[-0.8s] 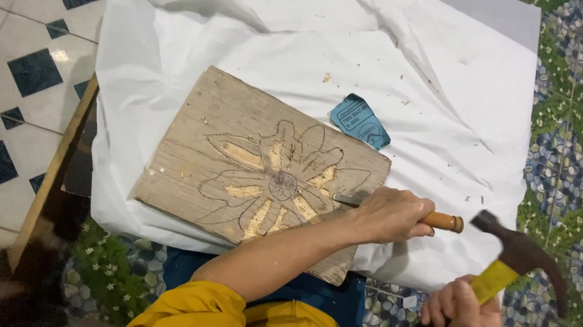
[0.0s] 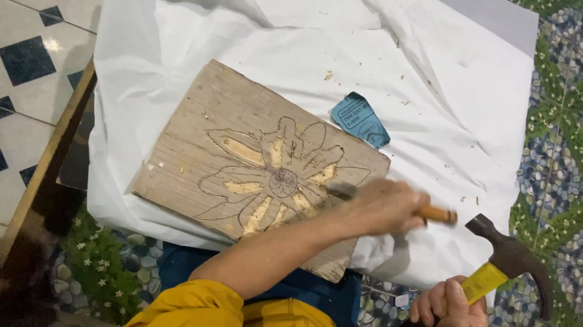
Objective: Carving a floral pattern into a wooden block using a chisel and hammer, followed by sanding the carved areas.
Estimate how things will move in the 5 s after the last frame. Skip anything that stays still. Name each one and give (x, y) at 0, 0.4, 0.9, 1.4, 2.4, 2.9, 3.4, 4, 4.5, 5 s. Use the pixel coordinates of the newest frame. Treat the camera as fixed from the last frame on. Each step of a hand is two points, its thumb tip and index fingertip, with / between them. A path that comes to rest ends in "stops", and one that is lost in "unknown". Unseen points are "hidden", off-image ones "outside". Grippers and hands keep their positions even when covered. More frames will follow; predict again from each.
wooden-handled chisel: (394, 203) (302, 163) (305, 171) (412, 254) (405, 224) (390, 179) (381, 157) (382, 163) (380, 162) (380, 187)
claw hammer with yellow handle: (483, 282) (477, 279) (464, 281) (491, 294) (487, 270) (490, 275) (481, 281) (473, 279) (471, 278) (560, 300)
left hand: (426, 216)/(432, 212) (346, 189)/(332, 160) (331, 169)/(331, 159) (444, 279)/(443, 268) (437, 252)/(439, 231) (417, 193)/(430, 181) (392, 160)/(405, 150) (394, 168)/(405, 154) (391, 169)/(403, 157) (409, 202)/(416, 182)
right hand: (458, 281)/(454, 285) (452, 282)/(449, 275) (442, 283)/(439, 275) (471, 294)/(462, 291) (463, 273)/(462, 255) (467, 277)/(461, 269) (456, 285)/(452, 272) (450, 284)/(446, 271) (448, 282)/(442, 270) (510, 286)/(512, 278)

